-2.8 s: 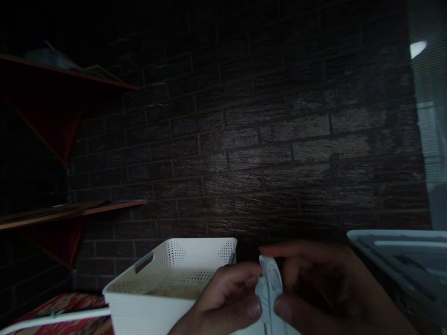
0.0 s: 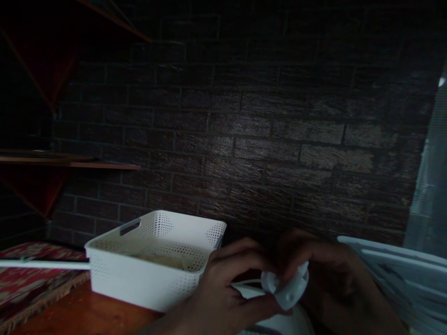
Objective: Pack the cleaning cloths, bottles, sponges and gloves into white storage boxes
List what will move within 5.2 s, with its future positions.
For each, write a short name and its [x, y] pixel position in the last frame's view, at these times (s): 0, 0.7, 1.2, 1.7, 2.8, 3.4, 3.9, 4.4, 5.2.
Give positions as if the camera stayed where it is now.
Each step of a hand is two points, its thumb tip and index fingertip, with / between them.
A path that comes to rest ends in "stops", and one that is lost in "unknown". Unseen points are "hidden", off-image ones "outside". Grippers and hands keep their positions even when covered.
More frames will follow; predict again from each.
white trigger spray head with tube: [286, 284] [297, 281] [280, 257] [273, 257] [237, 209] [247, 217] [255, 225] [261, 247] [275, 254]
left hand: [287, 315]/[284, 284] [282, 304]/[286, 276] [273, 270]/[262, 278] [273, 262]/[265, 277] [233, 211]/[239, 212] [243, 218]/[249, 218] [247, 224]/[257, 230] [253, 231]/[260, 237] [272, 275]/[273, 267]
right hand: [297, 288]/[295, 280] [295, 269]/[297, 267] [284, 256]/[280, 233] [279, 253]/[273, 233] [278, 240]/[273, 223] [278, 241]/[277, 220] [273, 246]/[268, 214] [267, 263]/[259, 223] [280, 261]/[273, 248]

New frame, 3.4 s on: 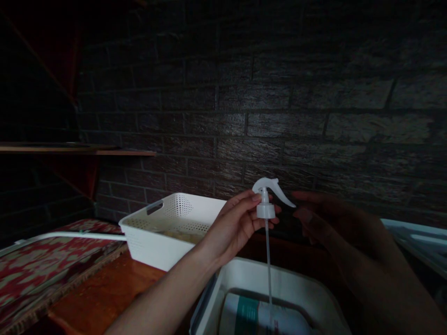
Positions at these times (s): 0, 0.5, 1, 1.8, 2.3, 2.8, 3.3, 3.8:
white trigger spray head with tube: [266, 196] [276, 205] [284, 228] [298, 235] [292, 295] [291, 319] [300, 325] outside
left hand: [262, 198]/[269, 198] [267, 203]/[278, 210] [275, 211]/[282, 217] [298, 258]/[298, 249] [274, 319]/[285, 291] [270, 325]/[270, 309] [267, 322]/[272, 310] [254, 306]/[249, 264]
right hand: [309, 222]/[304, 199] [301, 228]/[294, 192] [295, 246]/[284, 201] [308, 244]/[299, 230] outside/[307, 307] unknown

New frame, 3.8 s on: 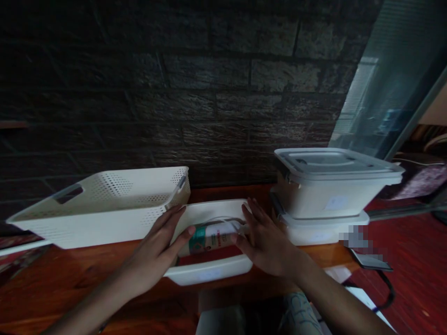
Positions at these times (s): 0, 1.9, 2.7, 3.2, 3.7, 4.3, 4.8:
left hand: [191, 230]/[188, 208] [175, 255]/[178, 215] [189, 236]/[187, 208] [192, 231]/[191, 206] [184, 243]/[186, 209] [186, 238]/[188, 209] [189, 237]/[191, 207]
right hand: [234, 239]/[244, 207] [253, 240]/[245, 209] [242, 226]/[247, 203] [244, 225]/[246, 202] [249, 229]/[242, 200] [248, 227]/[240, 198] [251, 233]/[242, 203]

